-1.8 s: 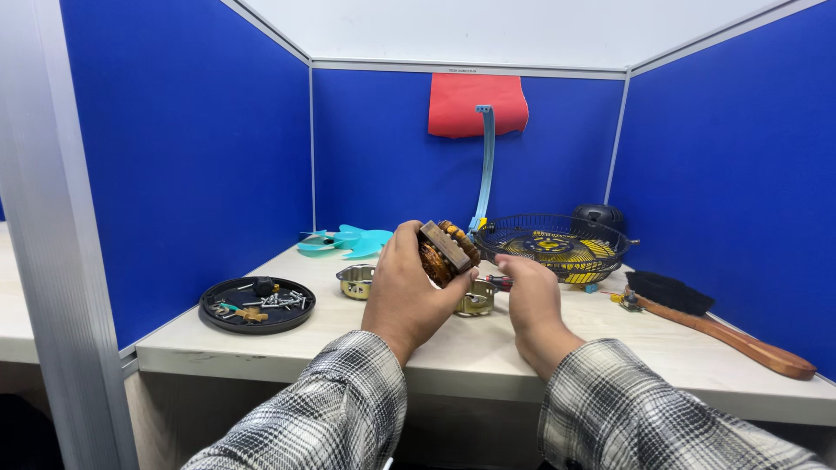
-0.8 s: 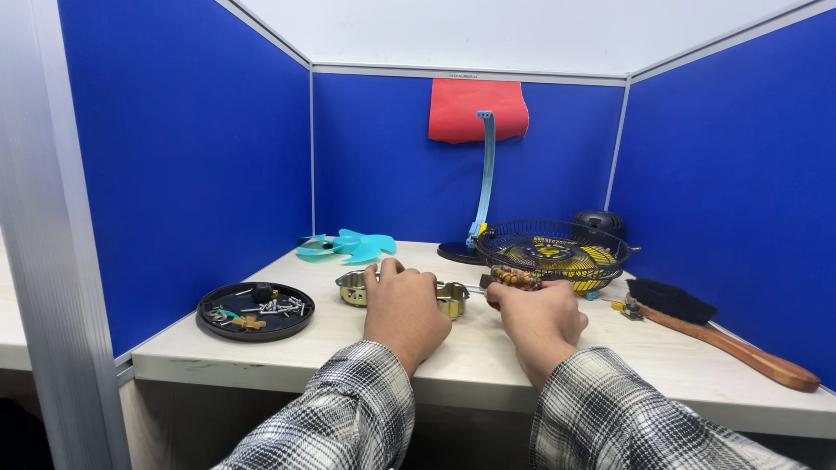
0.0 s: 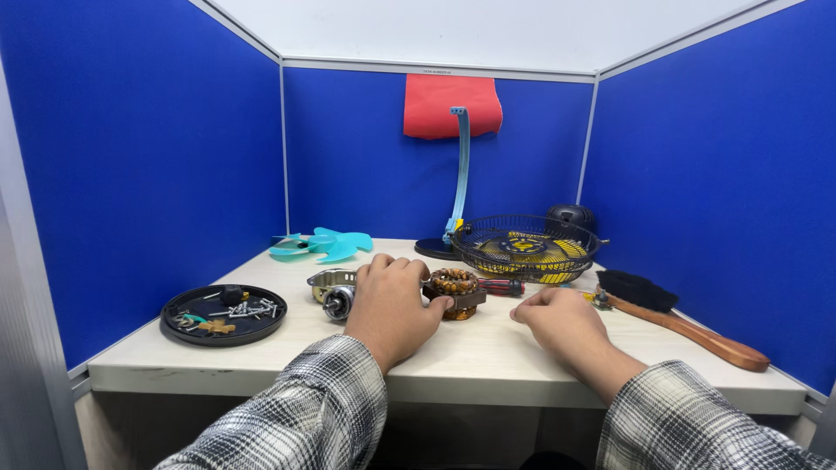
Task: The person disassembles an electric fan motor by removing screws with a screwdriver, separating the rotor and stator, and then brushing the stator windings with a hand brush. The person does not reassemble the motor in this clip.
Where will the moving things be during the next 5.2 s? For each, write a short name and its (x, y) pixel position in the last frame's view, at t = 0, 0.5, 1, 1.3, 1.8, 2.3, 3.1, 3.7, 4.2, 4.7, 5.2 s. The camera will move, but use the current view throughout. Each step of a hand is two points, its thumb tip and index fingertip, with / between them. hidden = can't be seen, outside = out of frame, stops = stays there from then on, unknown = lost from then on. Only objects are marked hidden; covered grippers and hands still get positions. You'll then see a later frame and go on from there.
copper-wound motor stator: (453, 294) (453, 294) (453, 294) (453, 294) (455, 290) (455, 290) (432, 266) (407, 275) (400, 274) (402, 266) (392, 270)
wooden hand brush with black bristles: (670, 319) (666, 309) (637, 296) (610, 275) (536, 311) (535, 321) (496, 290) (440, 260) (433, 271) (448, 268) (434, 270)
silver motor rotor with shaft: (340, 303) (340, 303) (340, 303) (340, 303) (340, 303) (340, 303) (340, 303) (340, 303) (340, 303) (340, 303) (318, 299)
left hand: (447, 302)/(423, 285) (449, 311)/(418, 296) (443, 312)/(418, 290) (452, 301)/(424, 278) (464, 314)/(425, 286) (471, 319)/(427, 280) (448, 289)/(409, 242) (386, 244)/(376, 243) (370, 238)/(396, 243) (371, 235)/(397, 247) (359, 239)/(385, 247)
right hand: (515, 315)/(524, 319) (619, 317)/(660, 301) (632, 314)/(658, 316) (640, 265)/(661, 250) (544, 278)/(587, 284) (520, 318)/(571, 301) (510, 278)/(486, 288) (447, 257)/(433, 271) (436, 275)/(434, 261) (464, 272)/(456, 285) (436, 272)/(466, 322)

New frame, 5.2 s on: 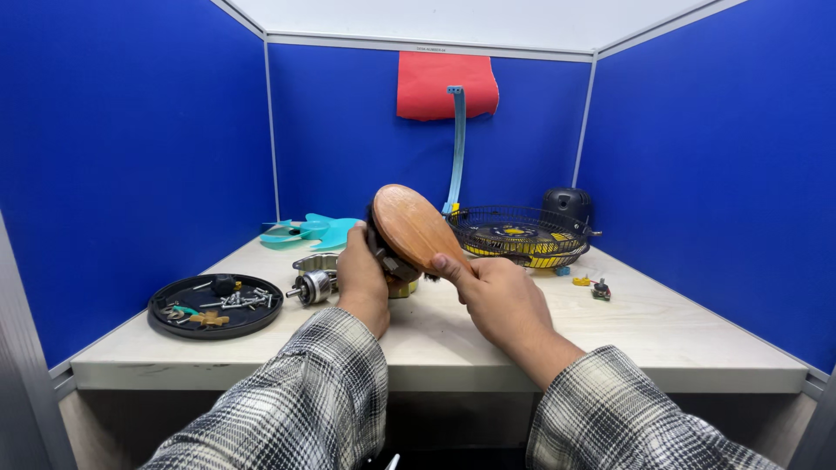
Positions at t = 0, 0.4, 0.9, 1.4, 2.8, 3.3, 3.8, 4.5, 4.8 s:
copper-wound motor stator: (389, 256) (387, 247) (391, 249) (374, 253) (379, 252) (381, 250) (392, 255) (398, 261) (402, 268)
wooden hand brush with black bristles: (438, 256) (500, 230) (464, 243) (436, 263) (474, 242) (464, 246) (468, 239) (463, 248) (462, 253)
left hand: (355, 224)/(382, 233) (352, 225)/(380, 231) (351, 225)/(377, 227) (342, 233)/(376, 231) (343, 238)/(375, 232) (346, 235)/(377, 234) (363, 218)/(392, 227) (387, 218)/(400, 232) (392, 221)/(405, 232)
right hand: (437, 257)/(467, 308) (486, 227)/(500, 281) (458, 250)/(470, 271) (433, 277)/(461, 299) (466, 242)/(485, 285) (461, 248)/(477, 287) (467, 242)/(482, 286) (460, 248)/(488, 297) (466, 252)/(493, 299)

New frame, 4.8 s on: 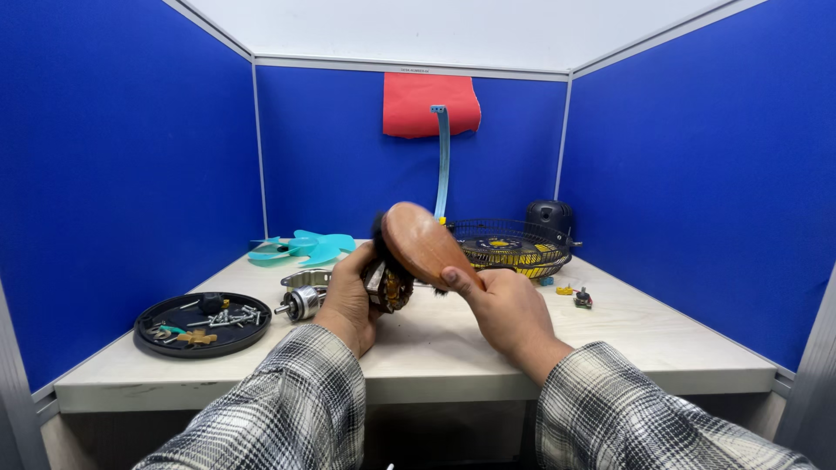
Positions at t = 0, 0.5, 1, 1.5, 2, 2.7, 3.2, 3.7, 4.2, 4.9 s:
copper-wound motor stator: (389, 282) (390, 283) (382, 270) (383, 270) (368, 266) (373, 269) (393, 284) (399, 290) (399, 287) (406, 297)
wooden hand brush with black bristles: (447, 266) (449, 264) (448, 267) (439, 257) (460, 282) (465, 282) (426, 241) (440, 248) (446, 255) (410, 247)
left hand: (378, 237)/(392, 246) (378, 235)/(391, 247) (346, 234)/(377, 243) (347, 228)/(380, 245) (332, 232)/(364, 240) (339, 233)/(374, 244) (361, 244)/(399, 251) (378, 247)/(417, 261) (373, 244)/(412, 257) (378, 256)/(410, 265)
right hand: (450, 264)/(478, 311) (449, 261)/(478, 308) (444, 267)/(480, 311) (447, 230)/(445, 271) (466, 258)/(467, 304) (469, 255)/(478, 305) (434, 223)/(449, 266) (448, 225)/(463, 272) (459, 234)/(470, 275) (413, 237)/(434, 264)

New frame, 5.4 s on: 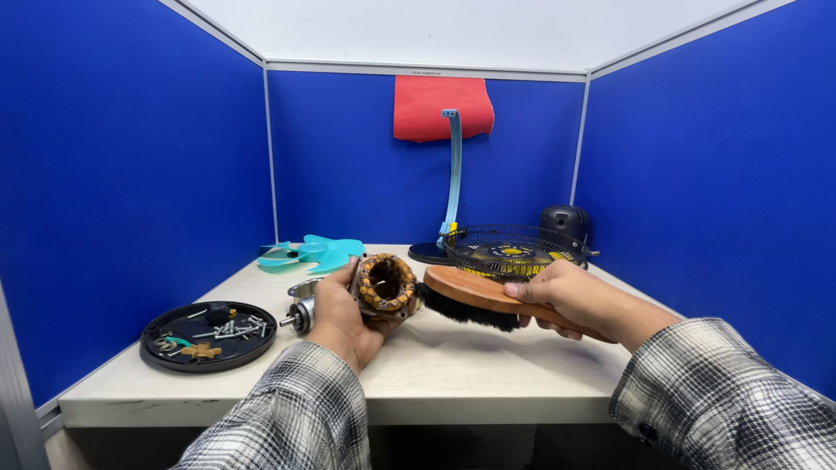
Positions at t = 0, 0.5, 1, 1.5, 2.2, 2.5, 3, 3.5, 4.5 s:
copper-wound motor stator: (385, 286) (384, 284) (383, 283) (381, 281) (381, 279) (383, 280) (400, 270) (389, 272) (387, 278)
wooden hand brush with black bristles: (504, 299) (440, 299) (426, 297) (486, 316) (498, 305) (510, 271) (481, 268) (474, 290) (445, 274)
left hand: (349, 258)/(383, 258) (352, 263)/(392, 263) (341, 278)/(384, 270) (344, 256)/(378, 255) (343, 262)/(383, 259) (346, 261)/(378, 258) (381, 240)/(402, 257) (369, 236)/(397, 249) (347, 235)/(392, 251)
right hand: (506, 281)/(527, 321) (445, 311)/(462, 313) (429, 312)/(460, 313) (485, 325)/(511, 324) (497, 312)/(522, 320) (512, 271)/(523, 301) (491, 259)/(492, 294) (478, 277)/(495, 316) (449, 269)/(467, 304)

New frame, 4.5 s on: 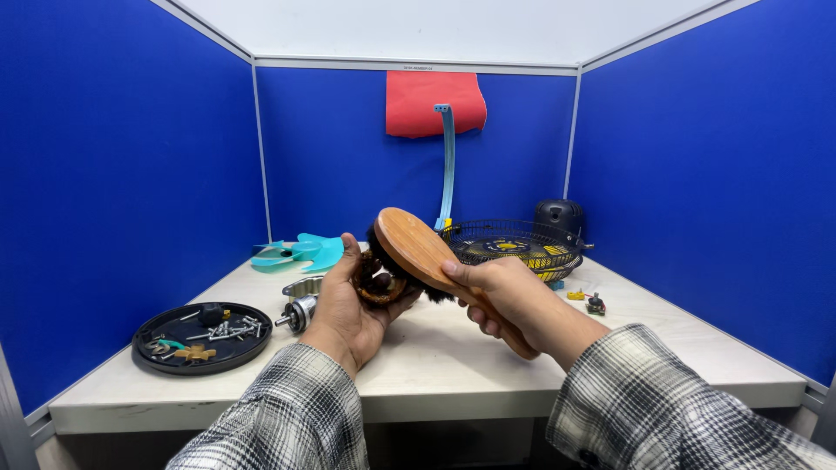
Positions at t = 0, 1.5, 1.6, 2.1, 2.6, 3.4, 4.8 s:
copper-wound motor stator: (383, 275) hidden (361, 265) (389, 286) (378, 275) (398, 278) (367, 263)
wooden hand brush with black bristles: (441, 270) (422, 291) (439, 301) (432, 270) (458, 278) (456, 251) (444, 315)
left hand: (341, 233)/(388, 248) (316, 238)/(364, 240) (317, 238)/(359, 238) (357, 246)/(395, 245) (322, 242)/(378, 239) (356, 232)/(401, 248) (286, 241)/(374, 241)
right hand: (445, 265)/(464, 300) (422, 301)/(458, 324) (442, 309)/(473, 330) (429, 282)/(465, 306) (455, 282)/(490, 307) (458, 245)/(487, 280) (444, 305)/(486, 335)

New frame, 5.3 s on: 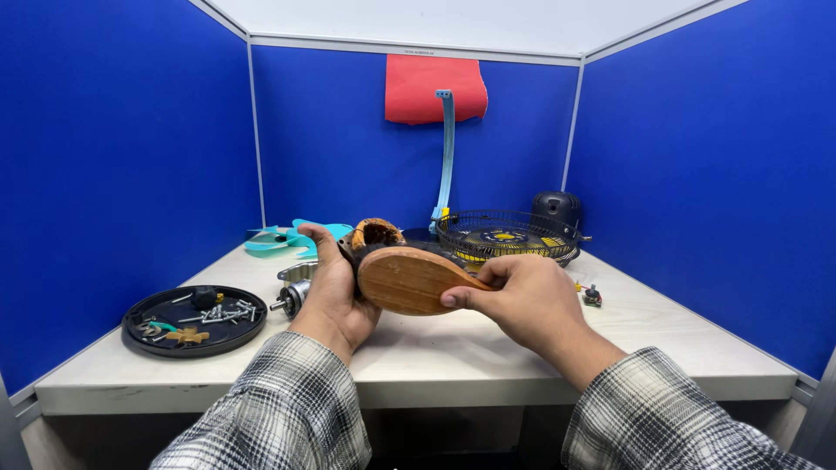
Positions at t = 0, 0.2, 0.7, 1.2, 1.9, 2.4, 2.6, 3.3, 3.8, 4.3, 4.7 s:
copper-wound motor stator: (372, 248) (370, 252) (392, 280) (398, 282) (410, 287) (419, 291) (429, 286) (432, 296) (420, 289) (407, 285) (409, 278)
wooden hand brush with black bristles: (444, 289) (482, 292) (430, 250) (454, 252) (492, 254) (491, 267) (494, 265) (503, 275) (502, 289) (501, 291) (508, 280)
left hand: (296, 228)/(376, 238) (291, 225)/(373, 227) (329, 222)/(393, 238) (339, 227)/(399, 245) (381, 237)/(417, 268) (453, 287)/(429, 272) (463, 313)/(430, 266) (457, 306)/(405, 250) (447, 276)/(389, 255) (417, 257)/(377, 274) (446, 277)/(391, 278)
right hand: (443, 305)/(482, 304) (474, 304)/(508, 302) (426, 254)/(463, 271) (455, 244)/(484, 279) (483, 245)/(524, 288) (485, 255)/(521, 299) (490, 257)/(529, 301) (501, 264)/(529, 311) (494, 281)/(532, 328) (494, 284)/(532, 330) (503, 269)/(533, 317)

